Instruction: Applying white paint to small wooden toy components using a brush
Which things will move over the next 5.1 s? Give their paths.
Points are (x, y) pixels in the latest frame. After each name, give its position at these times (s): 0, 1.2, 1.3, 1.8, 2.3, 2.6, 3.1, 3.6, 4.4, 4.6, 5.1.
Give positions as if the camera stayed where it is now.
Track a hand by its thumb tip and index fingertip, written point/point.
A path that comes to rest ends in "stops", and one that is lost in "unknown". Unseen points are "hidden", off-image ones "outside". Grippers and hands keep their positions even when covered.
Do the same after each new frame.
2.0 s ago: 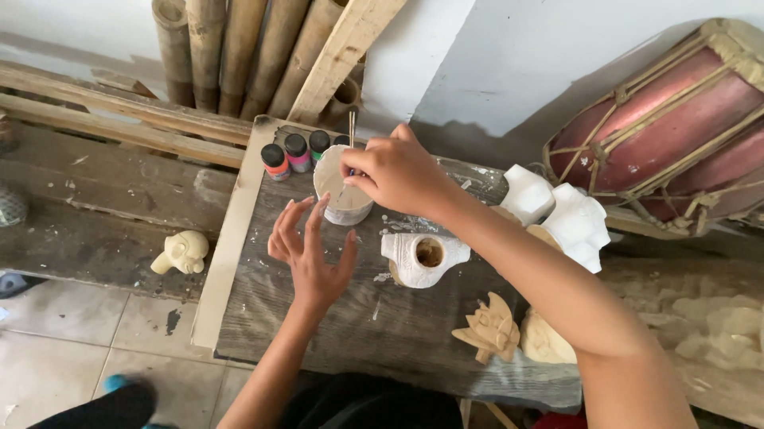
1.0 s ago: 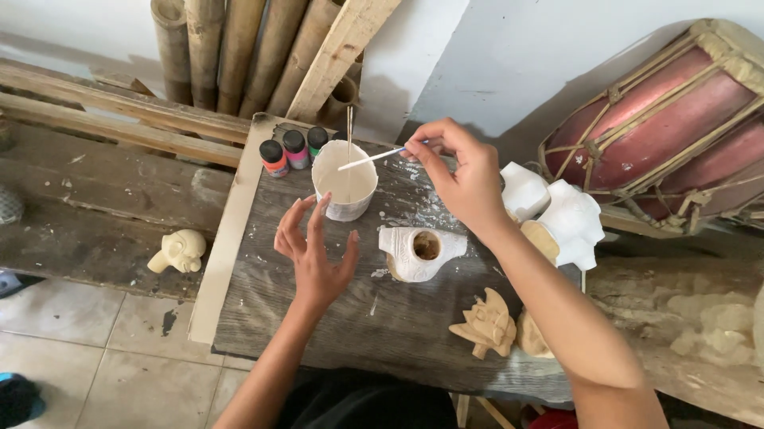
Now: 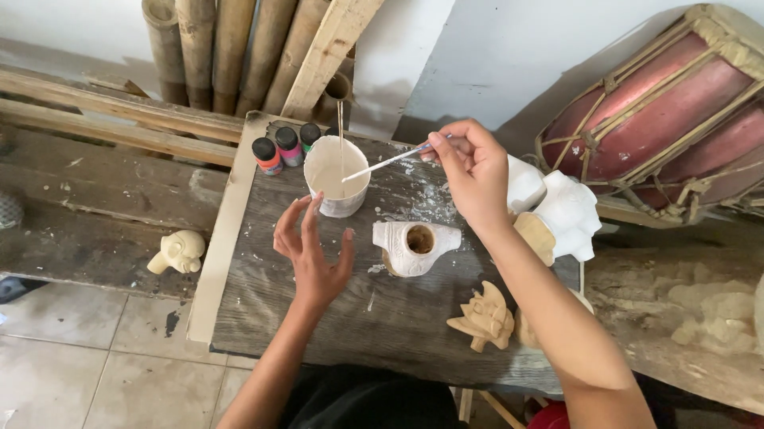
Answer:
thin paintbrush with blue and white handle: (395, 158) (472, 227) (476, 224) (475, 228) (484, 228) (485, 230) (493, 232) (498, 237) (509, 258) (509, 245) (510, 237)
left hand: (349, 231)/(321, 198) (336, 247)/(323, 217) (337, 247)/(324, 217) (337, 247)/(327, 218) (338, 246)/(329, 217) (338, 247)/(329, 218) (345, 250)/(338, 220) stops
right hand: (435, 135)/(435, 138) (522, 212)/(519, 218) (528, 212)/(525, 218) (524, 217)/(520, 222) (541, 224)/(539, 227) (539, 225)/(537, 230) (543, 232)/(543, 236) (550, 238)/(548, 240) (563, 257)/(563, 261) (563, 238)/(560, 242) (565, 225)/(561, 232)

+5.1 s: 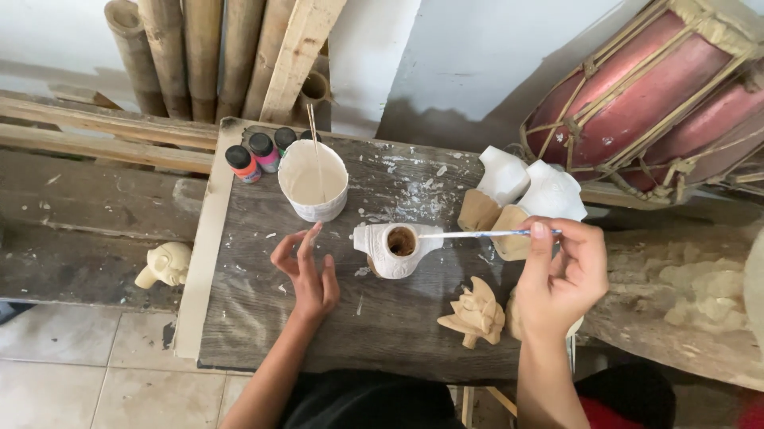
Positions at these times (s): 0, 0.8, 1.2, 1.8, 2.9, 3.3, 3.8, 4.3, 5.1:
thin paintbrush with blue and white handle: (488, 234) (485, 230) (485, 237) (489, 253) (470, 264) (472, 262) (461, 261) (451, 255) (445, 253)
left hand: (327, 255)/(318, 226) (326, 257)/(318, 228) (326, 256)/(318, 227) (328, 257)/(319, 227) (329, 256)/(321, 228) (329, 257)/(323, 229) (334, 260)/(330, 231) (338, 272)/(343, 236) (333, 271)/(335, 233)
right hand: (543, 219)/(539, 226) (540, 218)/(537, 223) (540, 225)/(536, 230) (543, 247)/(537, 251) (519, 256)/(514, 261) (520, 254)/(514, 259) (507, 251)/(503, 255) (492, 243)/(486, 250) (484, 250)/(481, 253)

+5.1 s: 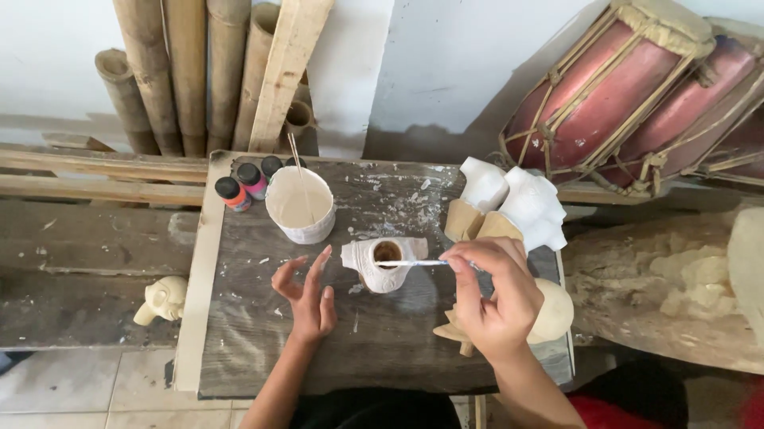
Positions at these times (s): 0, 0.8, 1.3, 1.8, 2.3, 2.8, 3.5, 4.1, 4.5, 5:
thin paintbrush with blue and white handle: (424, 262) (417, 269) (425, 274) (437, 275) (442, 281) (446, 283) (463, 282) (470, 260) (459, 252) (460, 258)
right hand: (459, 256)/(457, 259) (442, 258)/(442, 260) (438, 267)/(431, 270) (461, 270)/(457, 273) (476, 277)/(465, 283) (485, 281)/(472, 286) (509, 282)/(494, 287) (510, 257)/(496, 263) (492, 246)/(481, 254) (493, 253)/(483, 260)

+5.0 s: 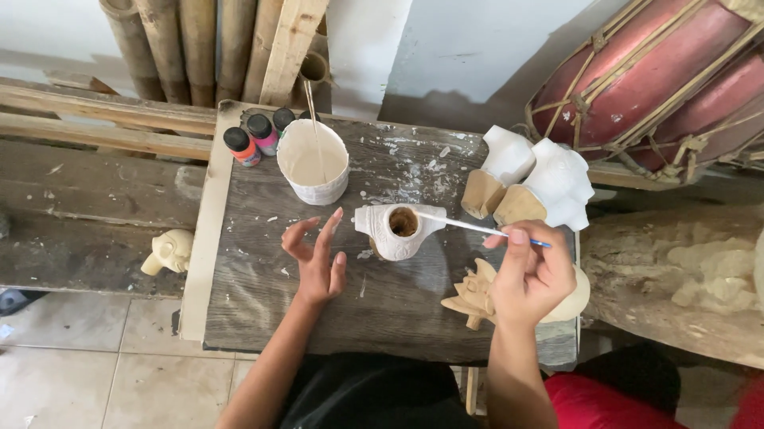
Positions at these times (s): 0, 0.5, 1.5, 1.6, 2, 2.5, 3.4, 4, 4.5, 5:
thin paintbrush with blue and white handle: (483, 230) (491, 240) (446, 227) (443, 226) (403, 219) (401, 214) (427, 270) (425, 286) (430, 286) (463, 281)
right hand: (521, 226)/(508, 233) (528, 237)/(513, 244) (475, 220)/(465, 231) (468, 217)/(458, 230) (400, 204)/(408, 219) (391, 197)/(404, 212) (439, 279)/(441, 280) (453, 318)/(454, 310) (459, 317)/(457, 307) (500, 307)/(494, 301)

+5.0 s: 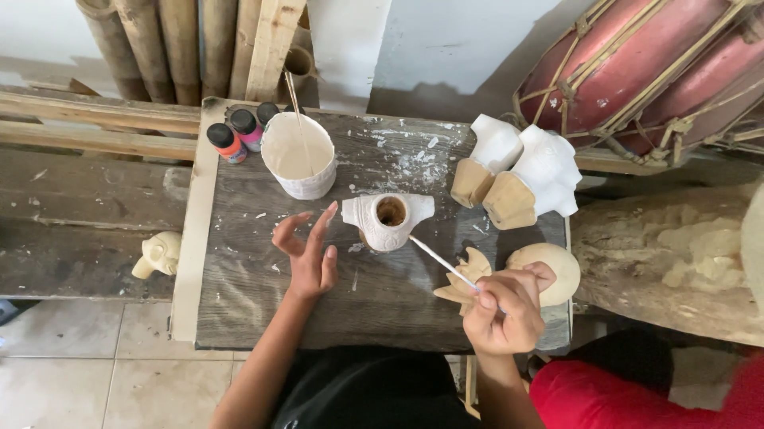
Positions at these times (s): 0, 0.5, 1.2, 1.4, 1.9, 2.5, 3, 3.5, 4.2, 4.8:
thin paintbrush with blue and white handle: (451, 268) (464, 259) (478, 255) (474, 255) (471, 257) (473, 240) (479, 229) (479, 229) (470, 217) (463, 215)
right hand: (488, 291)/(483, 287) (496, 276)/(487, 272) (509, 273)/(501, 271) (502, 269)/(494, 268) (498, 272)/(491, 269) (497, 253)/(488, 253) (508, 238)/(499, 245) (505, 234)/(497, 244) (499, 215)/(488, 227) (491, 213)/(483, 225)

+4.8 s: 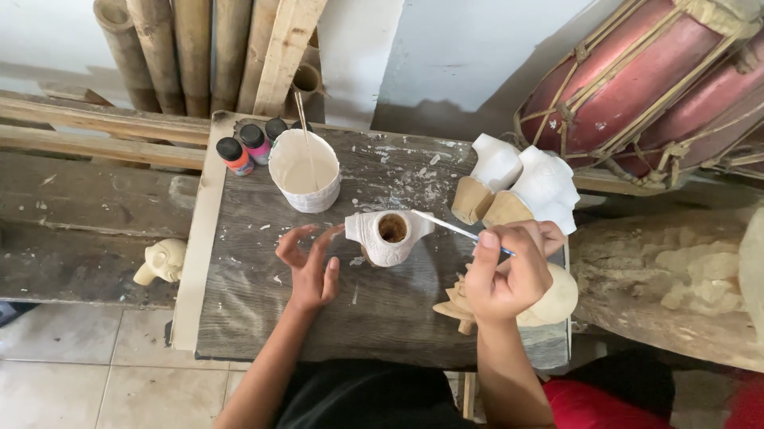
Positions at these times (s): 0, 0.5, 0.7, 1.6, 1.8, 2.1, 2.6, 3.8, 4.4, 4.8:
thin paintbrush with blue and white handle: (463, 232) (473, 232) (474, 236) (483, 246) (473, 252) (471, 255) (468, 261) (468, 273) (494, 268) (497, 272)
left hand: (334, 259)/(339, 230) (334, 261)/(338, 230) (335, 260)/(338, 230) (335, 261)/(339, 231) (337, 259)/(340, 231) (335, 260)/(340, 231) (336, 261)/(339, 231) (360, 269)/(341, 231) (386, 272)/(354, 246) (386, 262)/(356, 238)
right hand: (489, 232)/(483, 242) (501, 226)/(490, 242) (503, 228)/(491, 245) (516, 247)/(499, 259) (502, 248)/(492, 261) (503, 253)/(489, 264) (499, 258)/(486, 269) (500, 276)/(487, 283) (547, 269)/(522, 281) (554, 273)/(525, 283)

